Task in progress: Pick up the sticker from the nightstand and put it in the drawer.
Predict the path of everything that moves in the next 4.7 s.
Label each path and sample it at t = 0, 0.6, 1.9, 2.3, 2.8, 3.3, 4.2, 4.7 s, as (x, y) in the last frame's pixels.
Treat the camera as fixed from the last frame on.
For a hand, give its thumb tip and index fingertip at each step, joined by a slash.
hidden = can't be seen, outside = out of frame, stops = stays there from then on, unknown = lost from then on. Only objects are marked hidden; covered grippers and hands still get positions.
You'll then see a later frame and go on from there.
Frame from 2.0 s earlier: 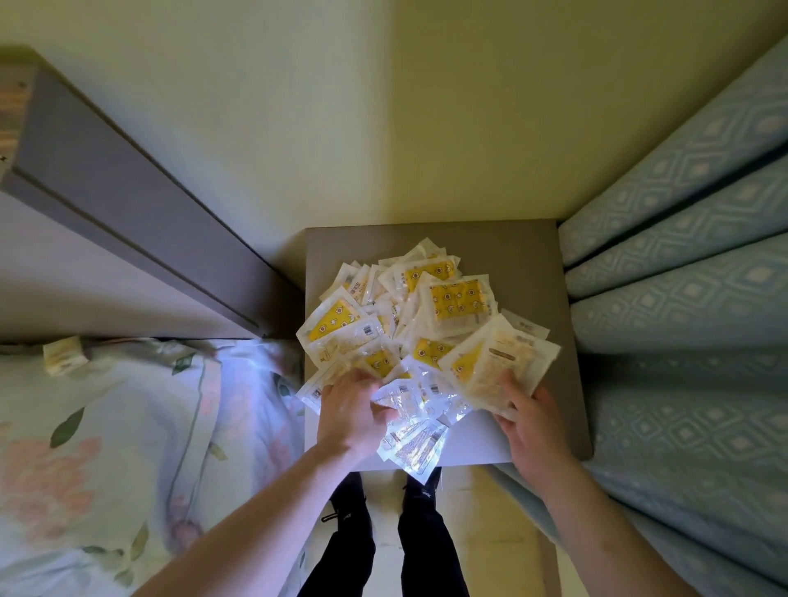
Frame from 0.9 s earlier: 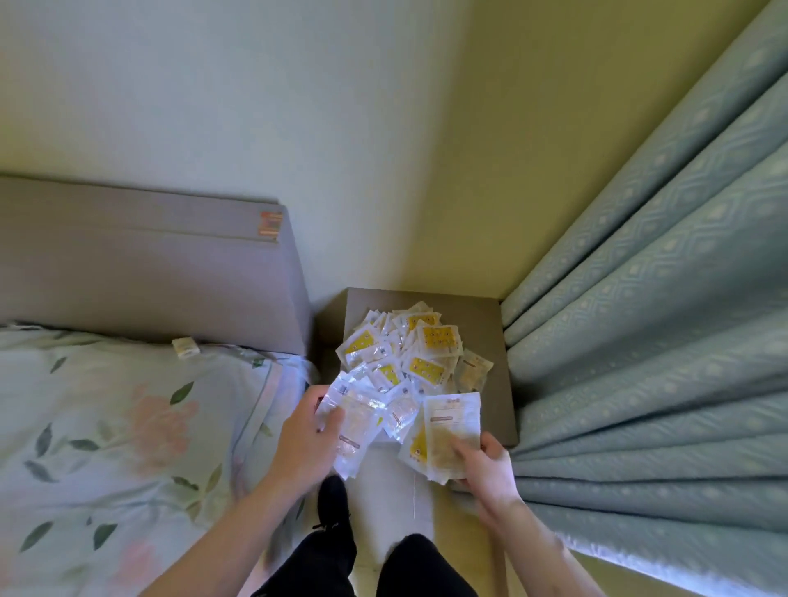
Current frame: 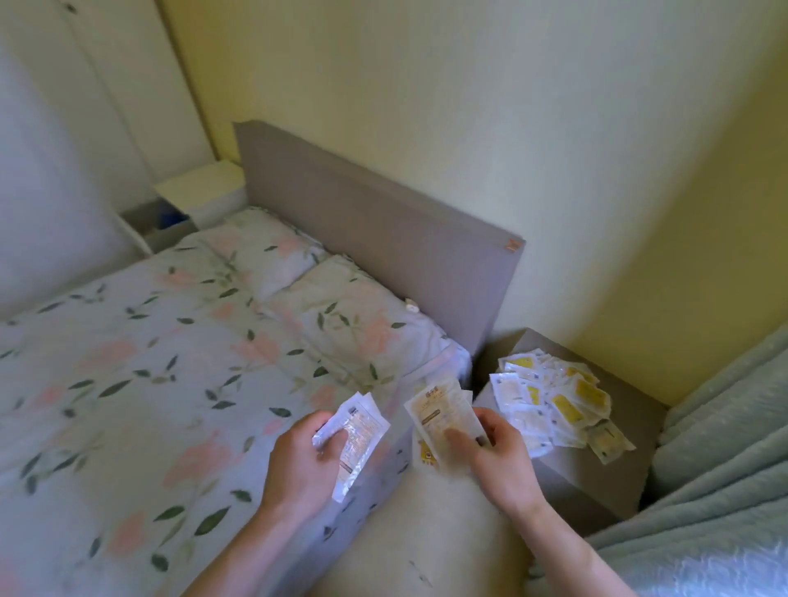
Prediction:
bunch of white and yellow sticker packets: (353, 441) outside hidden hidden hidden outside outside outside
bunch of white and yellow sticker packets: (443, 426) outside hidden hidden hidden outside outside outside
left hand: (338, 433)/(341, 438) outside unknown
right hand: (456, 438)/(453, 424) outside unknown

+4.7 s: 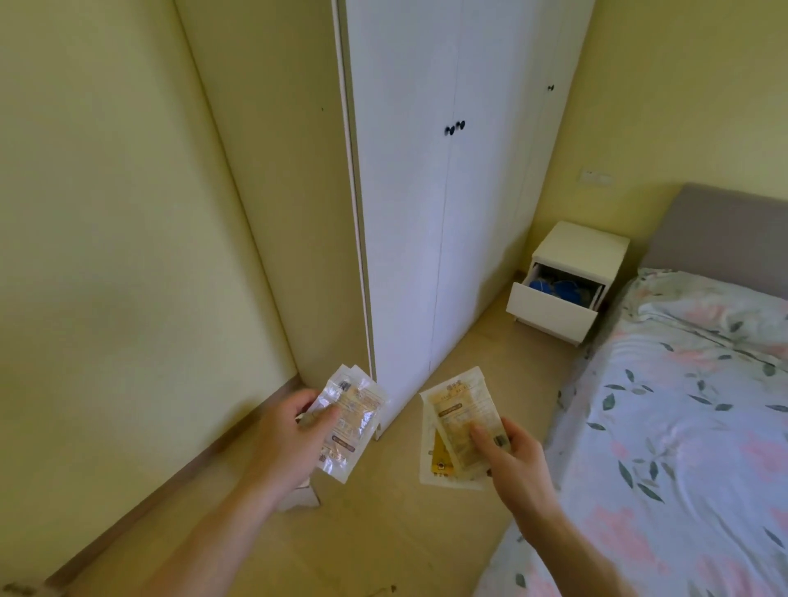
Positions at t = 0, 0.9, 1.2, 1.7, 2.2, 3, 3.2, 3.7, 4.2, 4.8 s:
bunch of white and yellow sticker packets: (345, 421) (502, 262) (522, 242) (539, 234) (548, 227) (542, 240) (543, 250) (543, 274) (540, 291) (537, 291)
bunch of white and yellow sticker packets: (462, 427) (574, 283) (585, 249) (601, 236) (622, 234) (588, 243) (580, 258) (558, 297) stops
left hand: (337, 406)/(337, 417) (497, 248)/(500, 249) (517, 227)/(519, 228) (536, 221)/(536, 224) (545, 217)/(546, 219) (540, 234)/(540, 236) (539, 245)/(541, 247) (540, 270)/(541, 272) (536, 287)/(535, 289) (533, 293)/(532, 286)
right hand: (474, 426)/(467, 422) (584, 279)/(579, 281) (595, 246)/(590, 248) (611, 235)/(606, 236) (630, 230)/(627, 234) (596, 241)/(593, 245) (587, 257)/(585, 260) (564, 296)/(563, 300) (571, 303)/(569, 307) (568, 304)/(568, 307)

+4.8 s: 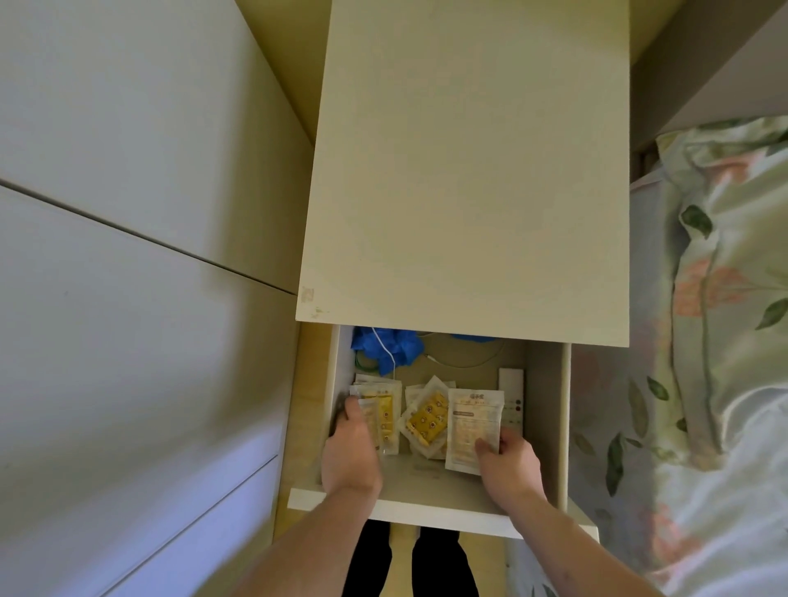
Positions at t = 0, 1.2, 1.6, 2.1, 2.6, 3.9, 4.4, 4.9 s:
bunch of white and yellow sticker packets: (377, 416) (381, 403) (378, 409) (388, 430) hidden hidden hidden hidden
bunch of white and yellow sticker packets: (458, 426) (430, 418) (431, 417) (452, 442) hidden hidden hidden hidden
left hand: (368, 437)/(355, 399) (359, 429)/(401, 372) (367, 434)/(383, 395) (355, 504)/(399, 450) unknown
right hand: (483, 443)/(484, 426) (465, 459)/(445, 400) (449, 466)/(417, 437) (510, 519)/(477, 448) unknown

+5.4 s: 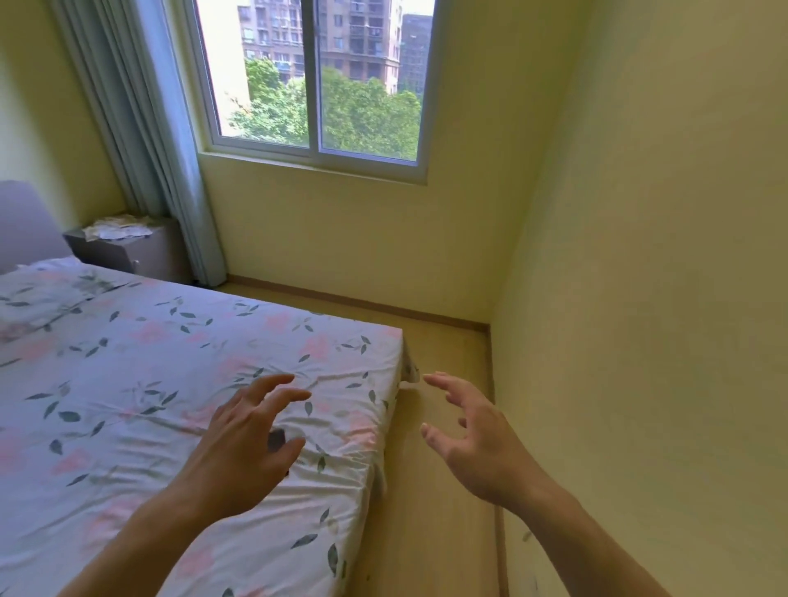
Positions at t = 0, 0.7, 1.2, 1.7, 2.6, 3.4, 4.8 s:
left hand: (306, 440)/(312, 395) (423, 250)/(424, 231) (402, 214)/(398, 201) (385, 194)/(380, 184) (352, 169)/(344, 162) (254, 153)/(245, 147) (127, 177)/(120, 177)
right hand: (419, 425)/(426, 368) (460, 250)/(462, 228) (445, 201)/(441, 187) (428, 180)/(423, 167) (367, 159)/(359, 152) (270, 150)/(261, 143) (151, 168)/(143, 167)

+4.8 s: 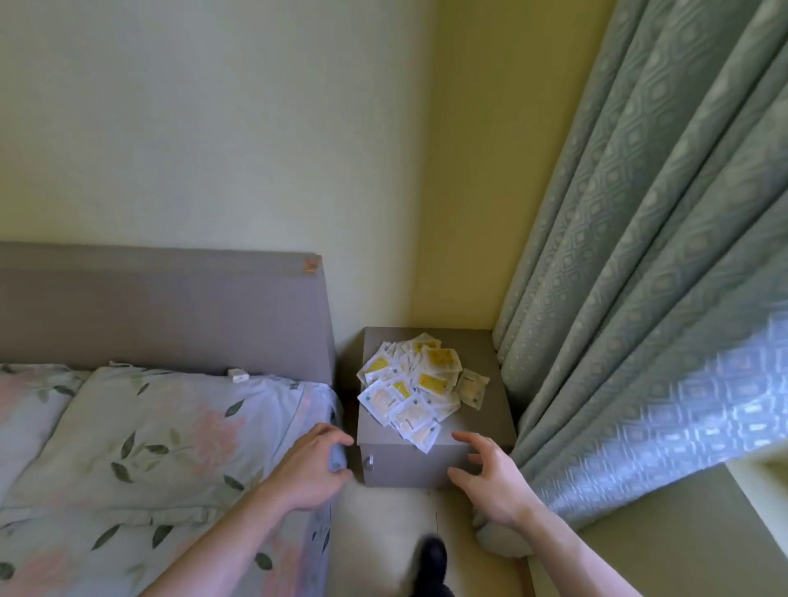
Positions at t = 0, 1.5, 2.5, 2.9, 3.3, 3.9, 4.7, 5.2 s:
bunch of white and yellow sticker packets: hidden (378, 399) (396, 404) (394, 405) (396, 404) (402, 405) (378, 384) (371, 383)
bunch of white and yellow sticker packets: hidden (410, 411) (416, 425) (420, 428) (441, 418) (443, 409) (434, 388) (439, 378)
left hand: (347, 471)/(351, 441) (378, 405)/(371, 407) (388, 393)/(384, 394) (388, 396)/(384, 393) (384, 397)/(382, 394) (391, 400)/(388, 399) (372, 384)/(368, 378) (364, 378)/(362, 380)
right hand: (451, 474)/(451, 436) (409, 414)/(423, 412) (421, 414)/(421, 414) (427, 416)/(425, 410) (452, 408)/(450, 412) (452, 401)/(449, 406) (442, 376)/(442, 378) (449, 364)/(450, 369)

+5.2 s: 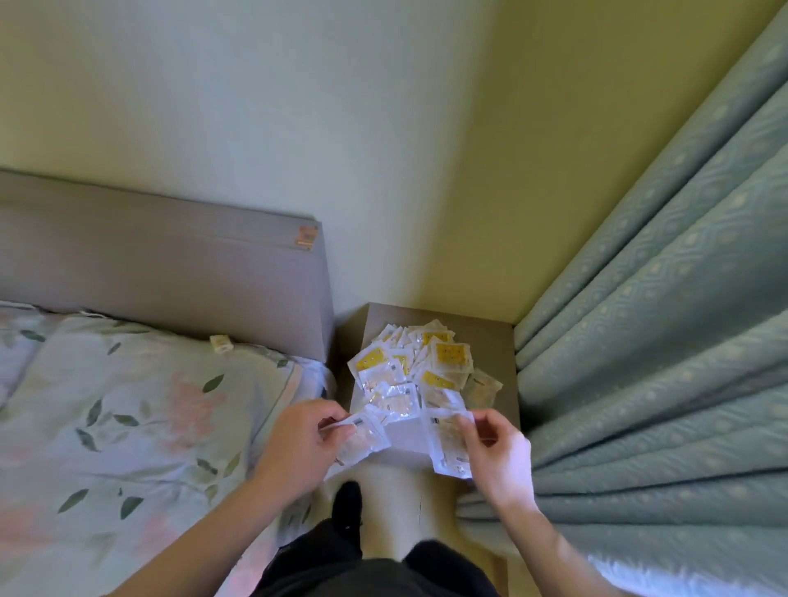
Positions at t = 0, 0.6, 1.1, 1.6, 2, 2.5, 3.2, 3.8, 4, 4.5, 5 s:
bunch of white and yellow sticker packets: (357, 438) outside outside hidden hidden hidden hidden hidden hidden hidden hidden
bunch of white and yellow sticker packets: (448, 434) outside outside hidden hidden hidden hidden hidden hidden hidden hidden
left hand: (349, 426)/(345, 437) outside unknown
right hand: (464, 416)/(464, 425) outside outside unknown

